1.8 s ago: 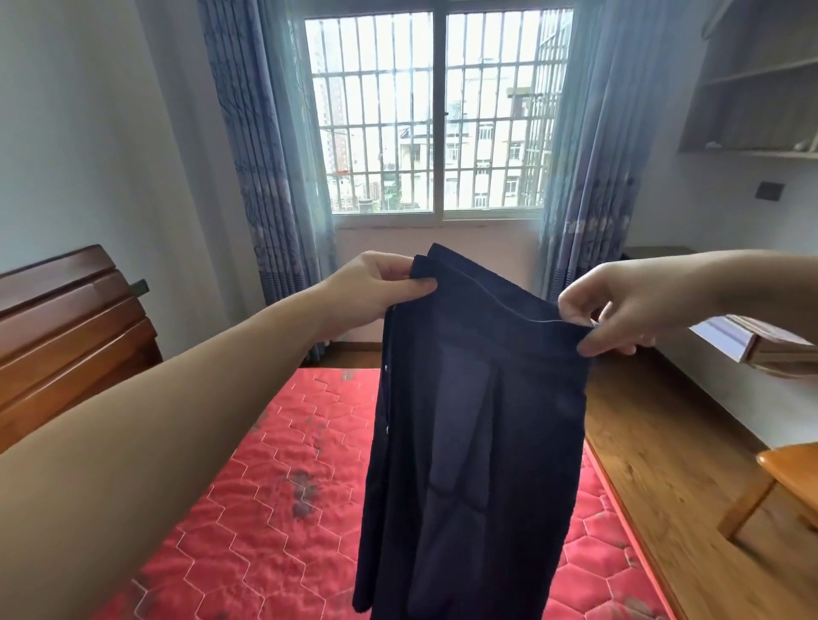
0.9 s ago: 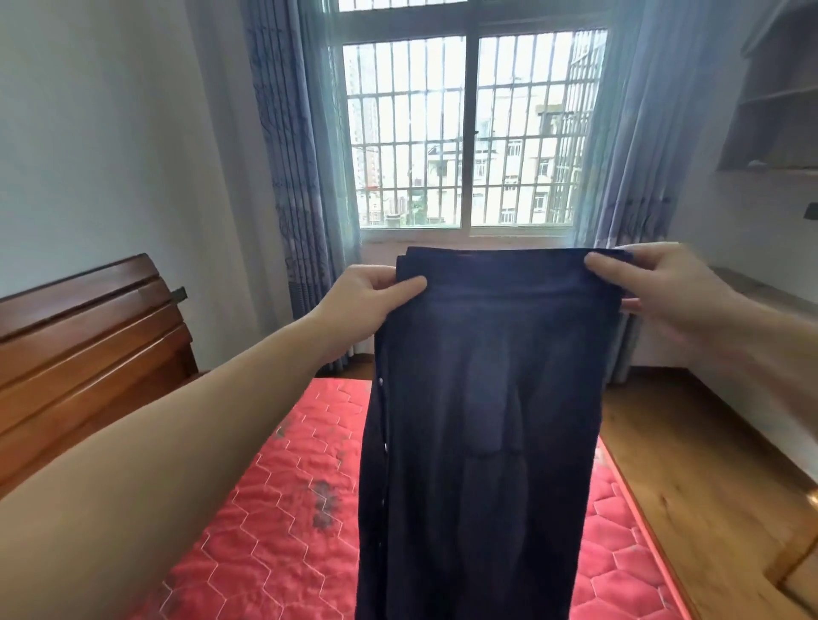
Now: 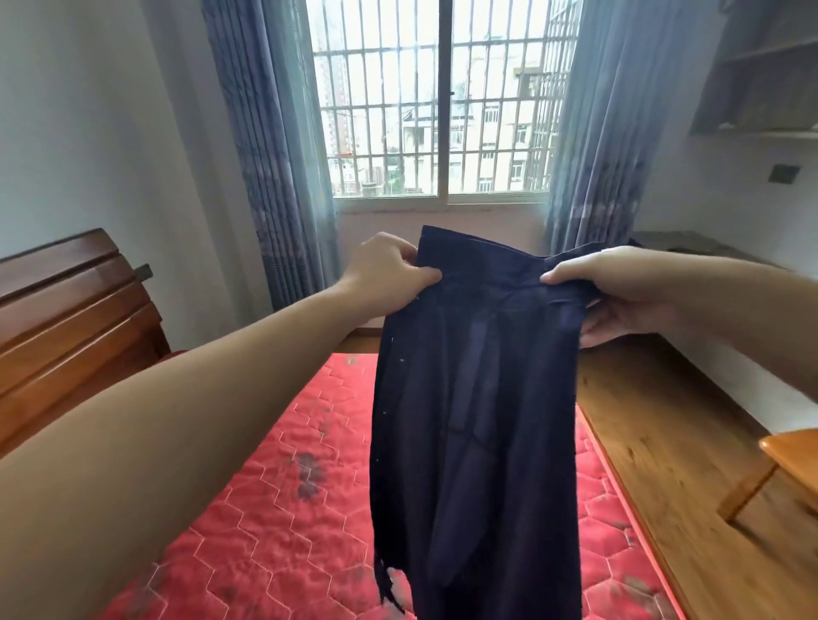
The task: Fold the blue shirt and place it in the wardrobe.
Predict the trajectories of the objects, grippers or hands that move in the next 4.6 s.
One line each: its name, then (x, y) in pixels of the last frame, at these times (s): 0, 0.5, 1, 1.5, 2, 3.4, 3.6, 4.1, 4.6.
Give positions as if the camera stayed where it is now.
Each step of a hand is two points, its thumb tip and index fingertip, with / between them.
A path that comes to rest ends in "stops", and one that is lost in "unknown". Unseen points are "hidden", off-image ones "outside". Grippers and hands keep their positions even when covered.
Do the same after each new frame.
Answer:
dark blue shirt: (479, 428) (466, 427) (469, 418) (481, 390) (472, 409) (491, 440) (472, 455) (467, 469) (484, 459)
left hand: (437, 273)/(433, 281) (464, 259)/(466, 263) (493, 268)/(491, 274) (465, 236)/(481, 225) (465, 278)/(462, 262) (452, 295)/(468, 313) (425, 301)/(445, 319) (388, 326)/(453, 358) (432, 341)/(456, 372)
right hand: (537, 290)/(539, 300) (511, 263)/(499, 278) (495, 232)/(480, 267) (504, 247)/(496, 234) (492, 222)/(485, 214) (575, 313)/(507, 366) (546, 410)/(490, 434) (504, 359)/(493, 356) (554, 364)/(564, 336)

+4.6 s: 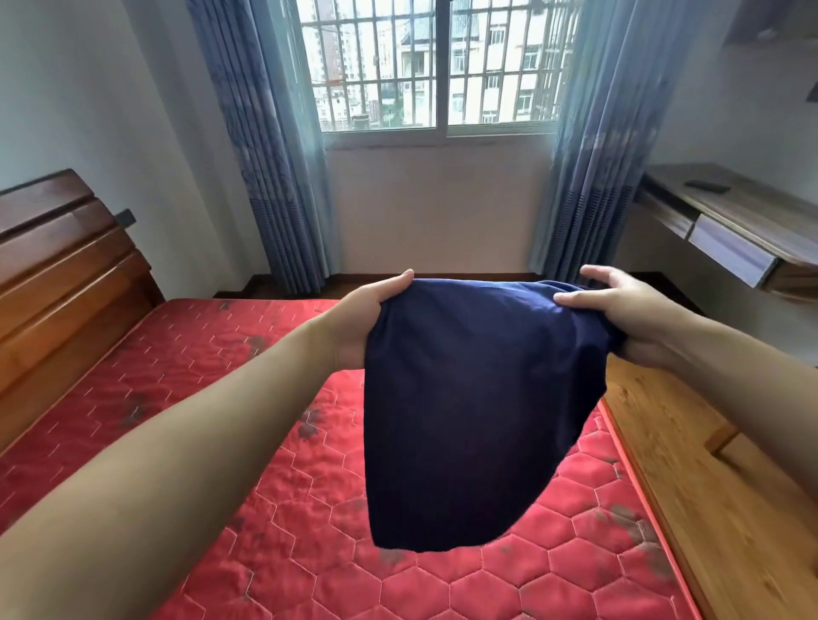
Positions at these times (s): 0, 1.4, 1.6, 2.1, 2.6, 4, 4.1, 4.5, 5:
dark blue shirt: (473, 403) (496, 385) (478, 383) (466, 393) (479, 456) (464, 619) (464, 619) (463, 600) (465, 601)
left hand: (416, 278)/(443, 311) (436, 285)/(435, 259) (429, 276)/(435, 260) (401, 335)/(415, 308) (417, 400)/(412, 398) (437, 582)/(430, 576) (439, 547)/(425, 542) (439, 527)/(429, 518) (439, 523)/(422, 505)
right hand: (552, 302)/(566, 271) (579, 285)/(562, 266) (535, 341)/(540, 305) (552, 327)/(536, 324) (553, 405)/(560, 410) (487, 610)/(504, 616) (481, 569)/(492, 570) (469, 538)/(476, 539) (456, 536)/(468, 521)

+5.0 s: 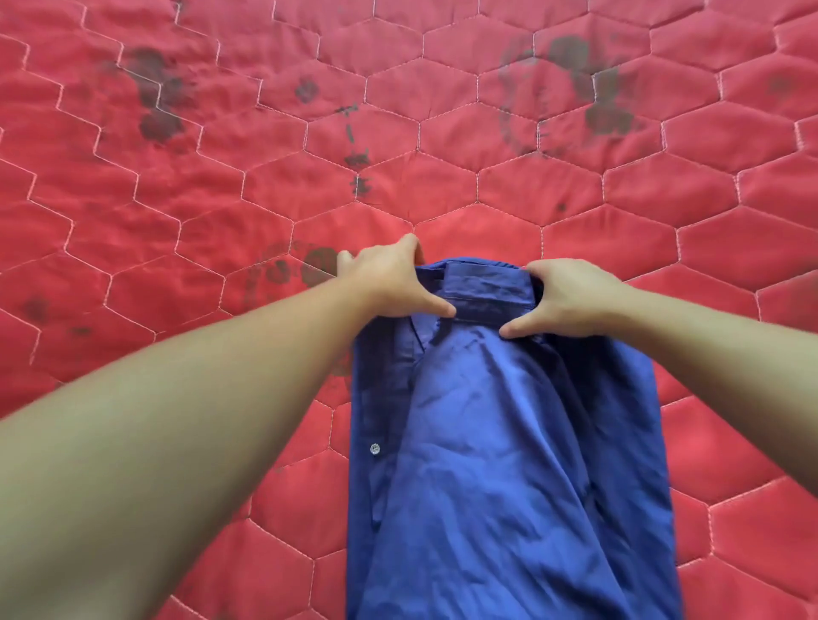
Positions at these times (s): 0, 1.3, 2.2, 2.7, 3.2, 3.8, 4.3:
dark blue shirt: (509, 454) (529, 494) (514, 494) (522, 504) (518, 495) stops
left hand: (455, 307)/(419, 270) (444, 520)/(486, 504) (462, 590)/(496, 494) (411, 499)/(466, 479) (523, 554)/(536, 491) (502, 535)/(487, 456) (399, 459)/(364, 441)
right hand: (495, 333)/(519, 300) (589, 523)/(576, 508) outside/(517, 533) (588, 537)/(552, 504) (552, 568)/(534, 544) (553, 503)/(574, 432) (465, 516)/(490, 452)

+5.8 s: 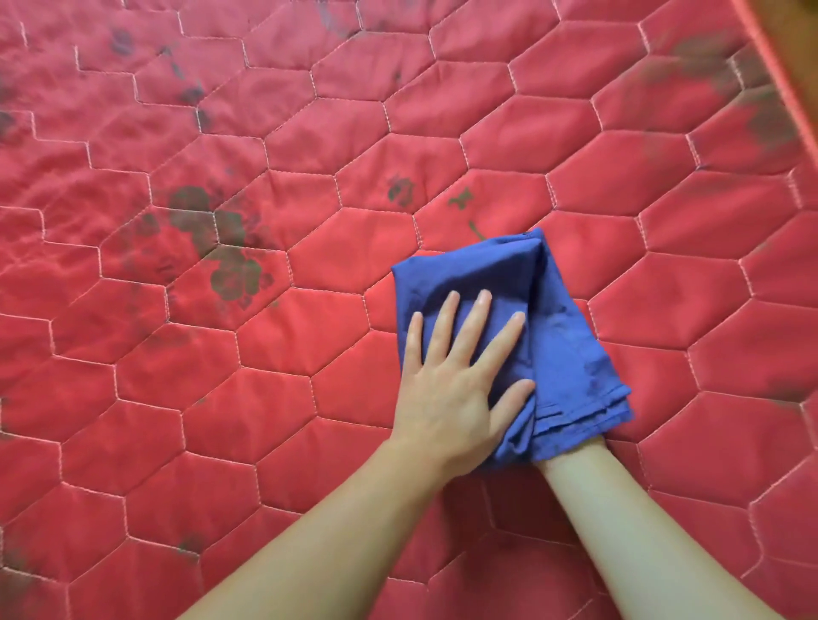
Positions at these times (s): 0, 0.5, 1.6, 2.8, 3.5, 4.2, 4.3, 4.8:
dark blue shirt: (505, 348) (518, 336) (533, 324) (532, 366) hidden hidden hidden hidden
left hand: (523, 381)/(514, 316) (557, 302)/(529, 255) (508, 320)/(423, 259) (466, 326)/(461, 337) unknown

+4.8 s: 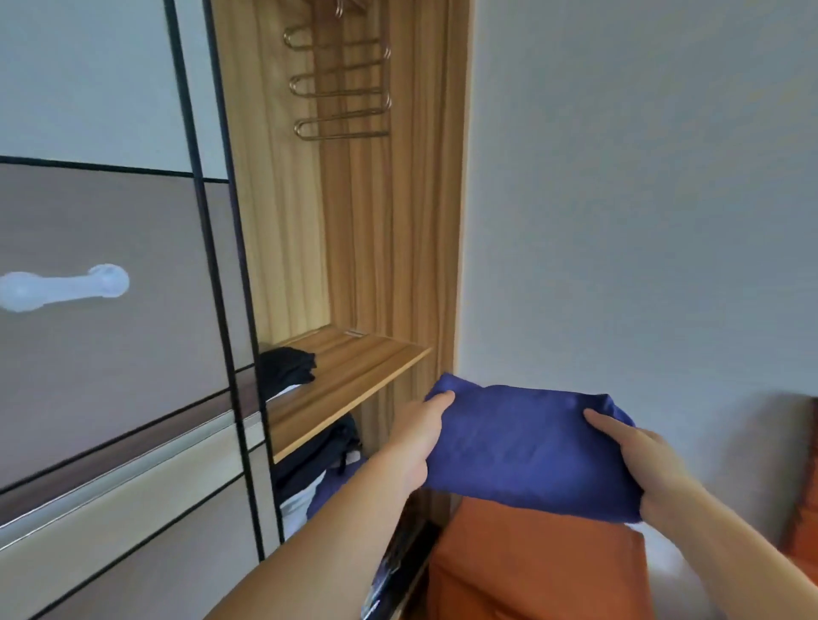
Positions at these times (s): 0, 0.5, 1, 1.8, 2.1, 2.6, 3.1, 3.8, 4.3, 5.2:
dark blue shirt: (530, 447) (423, 373) (355, 357) (283, 333) (272, 361) (276, 355) (281, 351) (313, 335) stops
sliding wardrobe door: (233, 307) (233, 307) (233, 307) (233, 307) (233, 307) (233, 307) (233, 307) (233, 307) (218, 287) (240, 293)
left hand: (453, 389)/(456, 404) (370, 354)/(367, 361) (301, 349)/(297, 357) (241, 330)/(227, 335) (238, 365)/(223, 365) (263, 351)/(247, 346) (269, 347)/(251, 344) (315, 346)/(300, 325) (272, 342)/(252, 300) (305, 342)/(287, 305)
right hand: (583, 414)/(587, 424) (446, 338)/(443, 350) (373, 328)/(378, 340) (291, 311)/(293, 320) (281, 340)/(279, 341) (278, 340)/(268, 340) (286, 339)/(277, 335) (298, 354)/(291, 347) (248, 351)/(240, 348) (288, 336)/(280, 333)

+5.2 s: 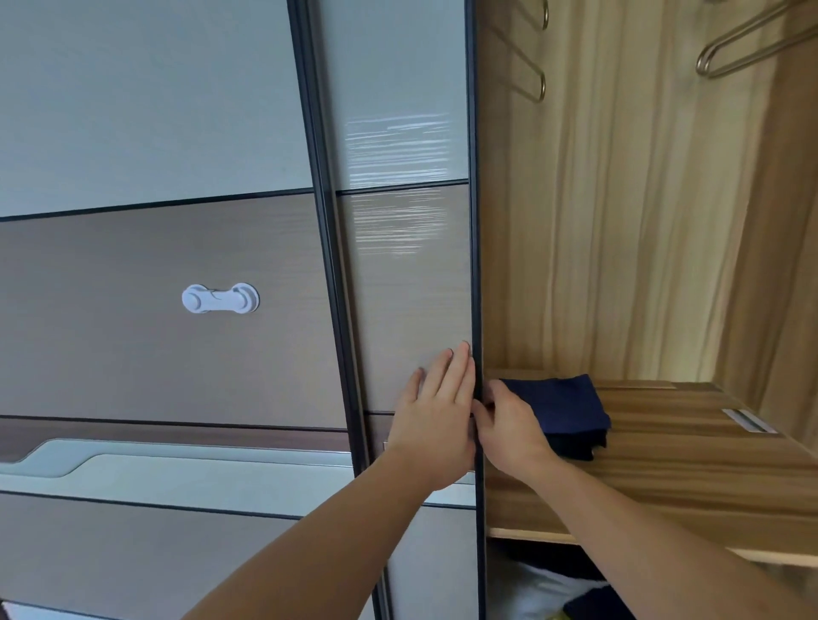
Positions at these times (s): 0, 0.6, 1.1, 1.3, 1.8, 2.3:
sliding wardrobe door: (409, 326) (477, 307) (507, 290) (549, 290) (649, 285) (643, 291)
left hand: (472, 419)/(469, 356) (571, 391)/(609, 339) (699, 388)/(762, 340) (781, 384)/outside outside outside
right hand: (472, 397)/(471, 388) (633, 404)/(624, 405) (793, 411)/(786, 402) outside outside outside

